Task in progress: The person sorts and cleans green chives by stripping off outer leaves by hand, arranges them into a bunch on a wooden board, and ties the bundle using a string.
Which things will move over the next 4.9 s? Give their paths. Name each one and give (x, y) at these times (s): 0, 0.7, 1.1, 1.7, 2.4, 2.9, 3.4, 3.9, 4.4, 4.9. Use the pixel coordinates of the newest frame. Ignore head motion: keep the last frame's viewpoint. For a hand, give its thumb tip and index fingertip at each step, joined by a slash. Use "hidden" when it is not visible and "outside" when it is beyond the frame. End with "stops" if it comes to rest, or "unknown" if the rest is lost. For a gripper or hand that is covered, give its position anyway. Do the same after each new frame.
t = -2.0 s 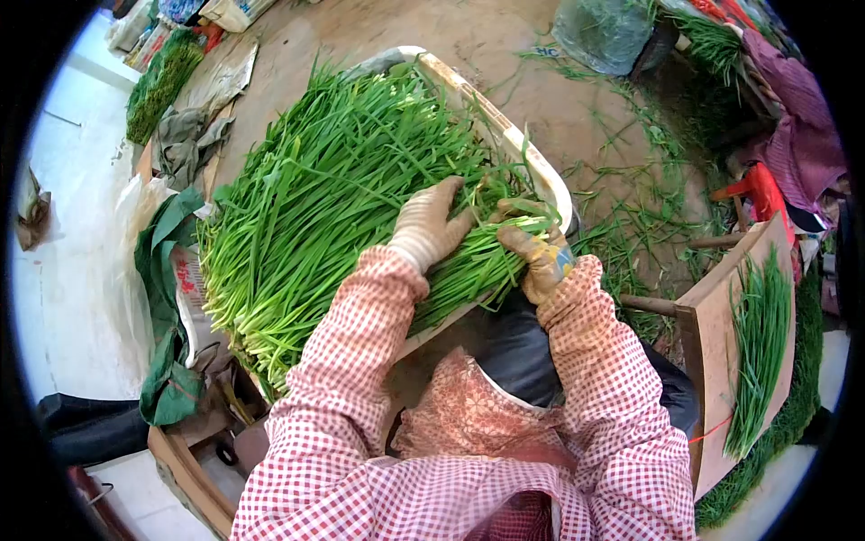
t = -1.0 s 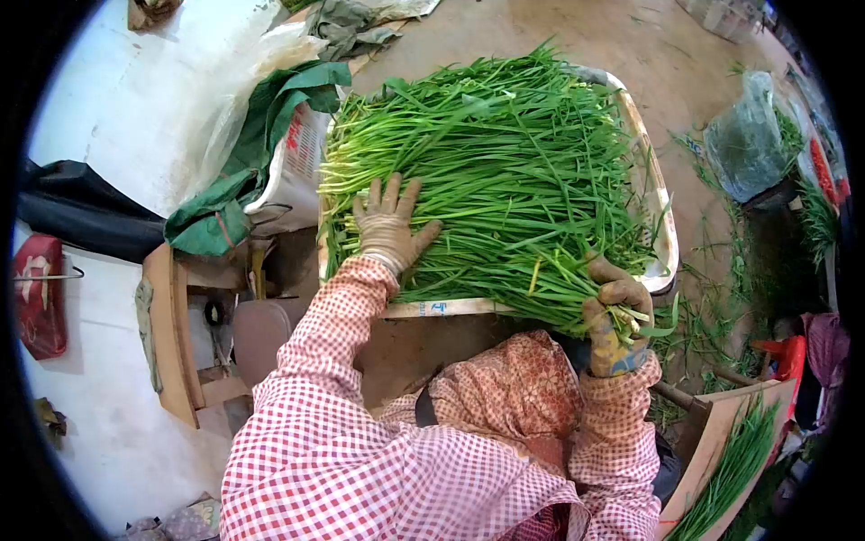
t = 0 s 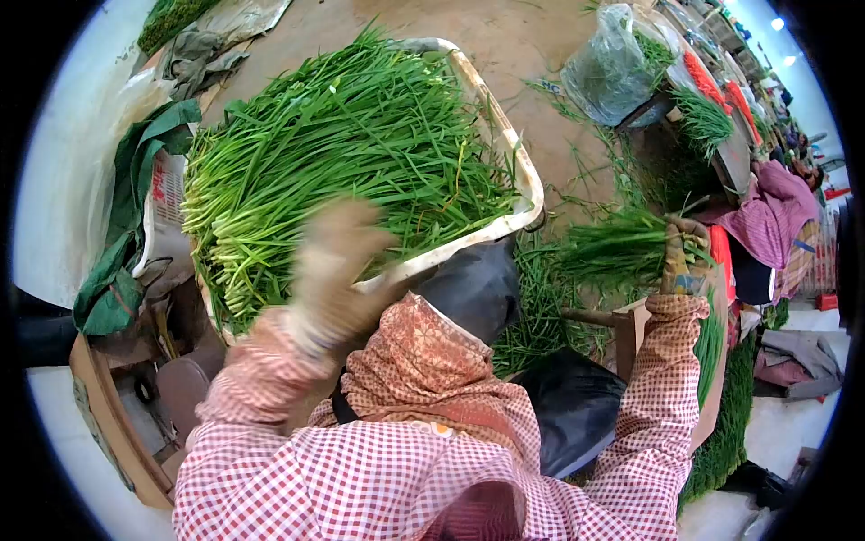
bunch of green chives: (624, 249) (619, 280) (702, 325) (676, 293) (595, 361) (533, 409) (513, 393) (517, 387) (509, 386) (507, 389)
left hand: (395, 266)/(392, 234) (609, 333)/(624, 318) (642, 410)/(669, 369) (564, 391)/(584, 351) (602, 385)/(604, 361) (489, 463)/(510, 435) (474, 450)/(494, 408) (489, 443)/(491, 383) (483, 438)/(486, 378) (477, 439)/(487, 378)
right hand: (675, 223)/(678, 220) (546, 455)/(534, 442) (697, 385)/(706, 325) (674, 289)/(668, 290) (586, 414)/(584, 381) (644, 405)/(625, 351) (706, 341)/(695, 344) (551, 398)/(571, 373) (611, 393)/(635, 357) (558, 384)/(571, 347)

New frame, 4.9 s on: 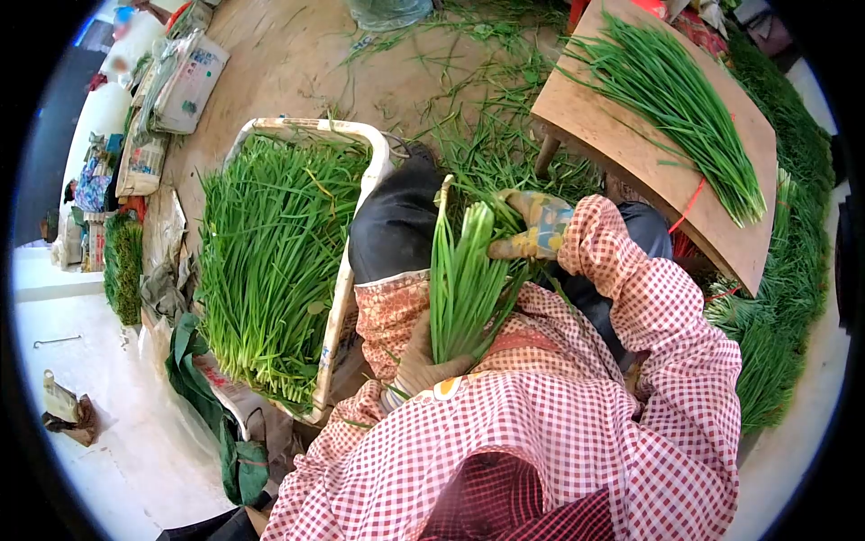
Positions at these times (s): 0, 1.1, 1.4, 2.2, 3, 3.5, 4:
bunch of green chives: (464, 295) (478, 288) (481, 281) (425, 274) (430, 289) (430, 292) (485, 271)
left hand: (470, 359)/(441, 301) (466, 351)/(457, 296) (470, 345)/(460, 292) (438, 340)/(396, 288) (442, 363)/(429, 317) (437, 367)/(431, 321) (460, 358)/(453, 294)
right hand: (494, 252)/(494, 206) (501, 167)/(499, 167) (458, 204)/(450, 203) (520, 146)/(513, 159) (552, 109)/(535, 121) (508, 165)/(516, 158) (553, 167)/(489, 171)

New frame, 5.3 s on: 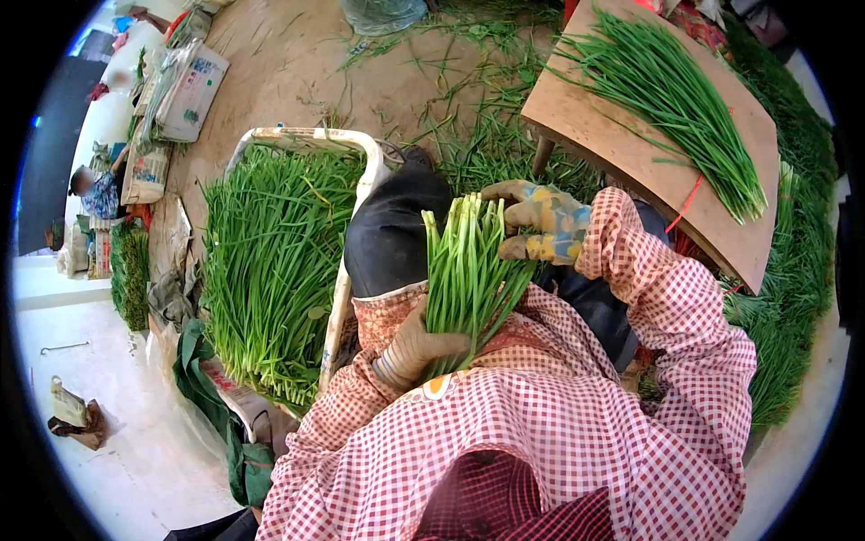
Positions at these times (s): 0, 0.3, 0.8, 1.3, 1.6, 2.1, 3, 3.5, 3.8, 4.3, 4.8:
bunch of green chives: (466, 287) (460, 289) (452, 282) (457, 283) (463, 281) (457, 283) (440, 278) (447, 278) (457, 280) (475, 315) (481, 313)
left hand: (472, 346)/(472, 288) (470, 346)/(466, 294) (471, 334)/(455, 283) (480, 329)/(454, 285) (477, 336)/(461, 290) (467, 330)/(463, 294) (439, 334)/(445, 293) (450, 340)/(439, 285) (473, 342)/(444, 278) (454, 283)/(461, 273) (456, 252)/(464, 247)
right hand: (504, 253)/(496, 232) (532, 140)/(533, 121) (489, 272)/(487, 217) (487, 260)/(468, 212) (492, 268)/(475, 259) (475, 254)/(466, 247) (432, 136)/(446, 131) (488, 232)/(444, 190) (453, 228)/(447, 186) (494, 240)/(473, 214) (495, 245)/(486, 220)

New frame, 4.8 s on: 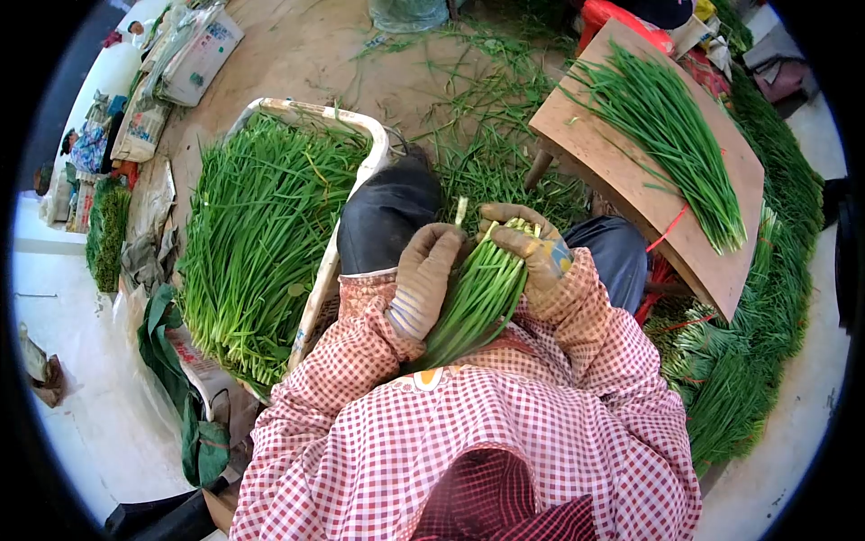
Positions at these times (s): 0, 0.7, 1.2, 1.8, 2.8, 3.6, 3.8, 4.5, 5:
bunch of green chives: (476, 298) (494, 289) (517, 107) (534, 154) (596, 115) (443, 150) (410, 146) (414, 166) (310, 158)
left hand: (457, 237)/(463, 235) (417, 205)/(423, 205) (529, 324)/(554, 265) (564, 284)/(572, 229) (621, 145)/(628, 126) (494, 180)/(497, 140) (493, 187)/(494, 149) (434, 151)/(447, 146) (309, 135)/(306, 112)
right hand: (498, 232)/(490, 210) (586, 154)/(569, 153) (638, 61)/(636, 64) (593, 264)/(589, 186) (572, 107)/(579, 84) (515, 259)/(545, 191) (497, 239)/(525, 188) (554, 193)/(539, 188) (523, 250)/(521, 248)

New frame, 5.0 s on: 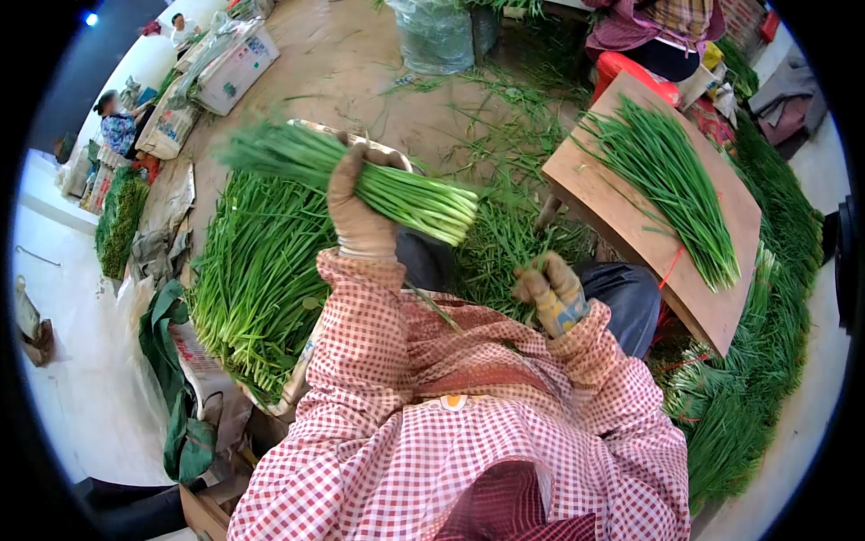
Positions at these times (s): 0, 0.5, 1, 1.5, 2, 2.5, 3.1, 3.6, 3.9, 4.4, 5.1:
bunch of green chives: (354, 176) (401, 184) (356, 198) (407, 203) (394, 226) (437, 193) (702, 175) (684, 181) (681, 176) (642, 157) (642, 157)
left hand: (357, 155)/(354, 135) (415, 173)/(426, 147) (340, 183)/(351, 151) (425, 197)/(426, 176) (381, 213)/(407, 179) (471, 186)/(488, 191) (657, 94)/(664, 98) (692, 258)/(736, 237) (685, 243)/(716, 211) (698, 229)/(706, 211) (436, 221)/(410, 186)
right hand: (530, 278)/(528, 277) (540, 254)/(551, 206) (551, 255)/(557, 247) (487, 272)/(484, 258) (548, 204)/(557, 200) (496, 285)/(515, 245) (732, 252)/(733, 240) (708, 280)/(717, 251) (711, 280)/(726, 251) (695, 252)/(711, 209) (703, 248)/(717, 205)

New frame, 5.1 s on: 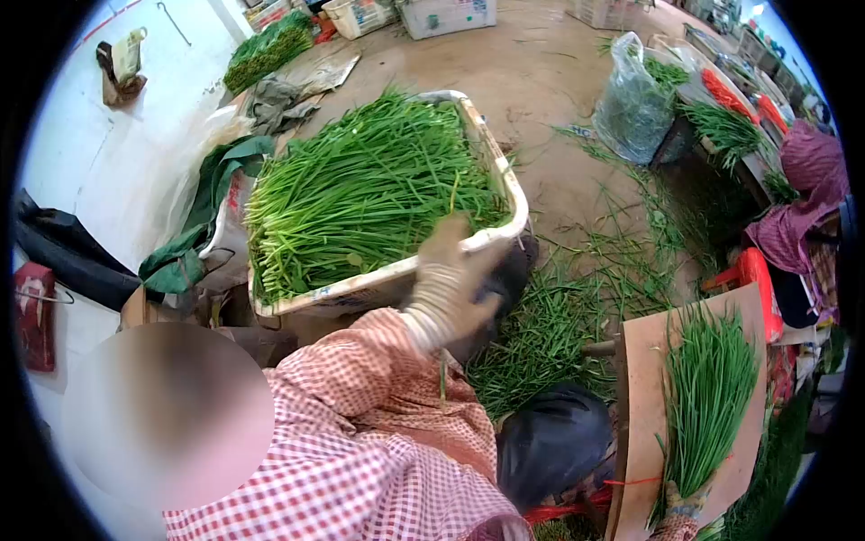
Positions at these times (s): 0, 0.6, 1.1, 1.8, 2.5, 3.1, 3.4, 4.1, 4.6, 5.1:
bunch of green chives: hidden hidden (285, 230) (298, 227) (279, 220) (288, 201) (305, 178) (356, 169) (487, 109) (597, 251)
left hand: (500, 299)/(505, 252) (554, 403)/(575, 389) (306, 314)/(307, 299) (239, 247)/(235, 242) (262, 228)/(270, 228) (260, 232)/(250, 200) (282, 260)/(254, 218) (391, 222)/(384, 165) (344, 210)/(326, 174) (353, 208)/(343, 178)
right hand: (677, 486)/(719, 462) (706, 456)/(750, 424) (317, 262)/(299, 207) (314, 252)/(295, 209) (284, 262)/(260, 210) (297, 216)/(304, 169) (311, 190)/(332, 136) (351, 202)/(396, 150) (531, 50)/(539, 38) (642, 205)/(651, 209)

